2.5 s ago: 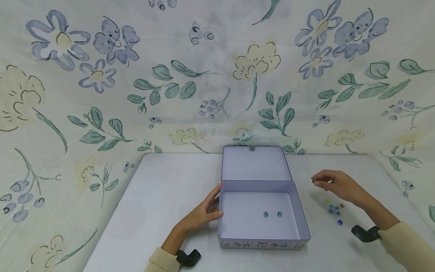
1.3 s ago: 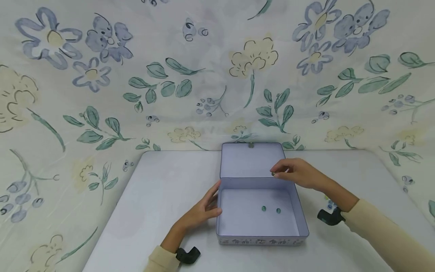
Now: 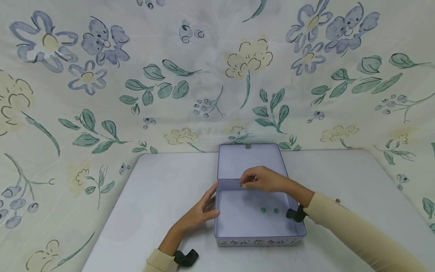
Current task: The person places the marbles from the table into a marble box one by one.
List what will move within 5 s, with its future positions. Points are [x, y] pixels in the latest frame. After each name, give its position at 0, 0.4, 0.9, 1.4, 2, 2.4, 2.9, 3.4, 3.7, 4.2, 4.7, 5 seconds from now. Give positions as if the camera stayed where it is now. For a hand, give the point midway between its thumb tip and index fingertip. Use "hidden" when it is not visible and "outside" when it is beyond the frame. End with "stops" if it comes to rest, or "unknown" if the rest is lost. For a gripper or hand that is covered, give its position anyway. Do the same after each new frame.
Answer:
blue-green glass marble: [242, 185] [239, 189] [238, 193] [239, 198] [243, 199] [244, 201] [244, 205] [244, 205] [245, 205] [245, 206] [246, 206] [248, 208]
right hand: [231, 185] [228, 187] [227, 193] [228, 198] [231, 199] stops

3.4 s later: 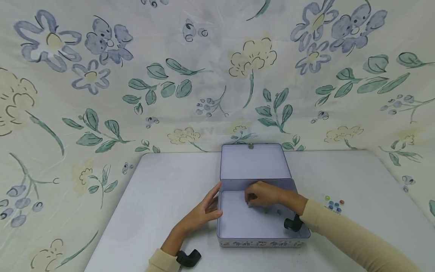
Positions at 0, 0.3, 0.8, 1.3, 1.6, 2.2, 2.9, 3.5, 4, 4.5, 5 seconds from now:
blue-green glass marble: [248, 204] [248, 204] [249, 204] [250, 205] [252, 207] [257, 215] stops
right hand: [236, 203] [236, 203] [236, 203] [236, 203] [236, 201] [246, 187] [285, 177] [306, 181] [324, 187] [327, 195] [328, 200]

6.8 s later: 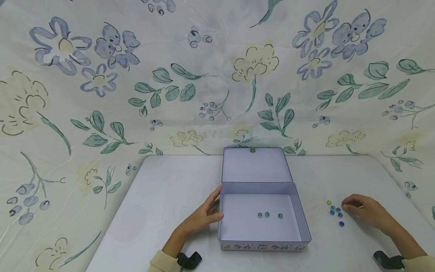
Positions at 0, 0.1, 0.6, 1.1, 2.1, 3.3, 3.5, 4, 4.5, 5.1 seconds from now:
reddish-brown glass marble: [343, 207] [344, 206] [345, 204] [345, 201] [328, 187] [291, 179] [285, 179] [271, 179] [259, 183] [250, 188]
right hand: [329, 204] [329, 203] [330, 202] [330, 200] [314, 186] [279, 178] [273, 178] [259, 179] [247, 182] [239, 187]

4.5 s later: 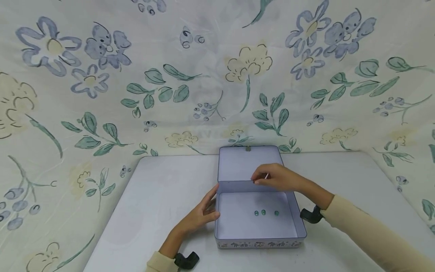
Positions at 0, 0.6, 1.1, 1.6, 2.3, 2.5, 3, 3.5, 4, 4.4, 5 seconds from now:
reddish-brown glass marble: [254, 182] [246, 188] [242, 190] [240, 195] [237, 198] [237, 199] [240, 198] [242, 200] stops
right hand: [242, 182] [234, 187] [231, 190] [229, 194] [226, 198] [227, 199] [229, 199] [231, 200] stops

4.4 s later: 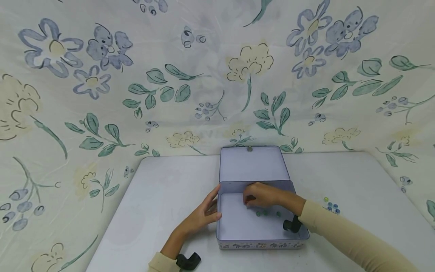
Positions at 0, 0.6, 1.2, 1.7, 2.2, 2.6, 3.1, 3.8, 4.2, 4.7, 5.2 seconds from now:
reddish-brown glass marble: [246, 204] [246, 205] [247, 206] [246, 207] [248, 209] [257, 213] stops
right hand: [234, 204] [234, 205] [234, 205] [234, 205] [231, 202] [240, 193] [261, 182] [288, 179] [299, 181] [311, 186] [311, 194]

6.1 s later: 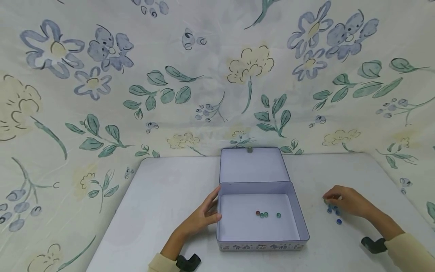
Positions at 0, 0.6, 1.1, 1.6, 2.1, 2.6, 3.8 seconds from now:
yellow-green glass marble: [326, 200] [326, 200] [325, 199] [322, 196] [318, 188] [307, 181] [274, 181]
right hand: [312, 199] [312, 200] [312, 198] [309, 196] [305, 188] [294, 181] [262, 180]

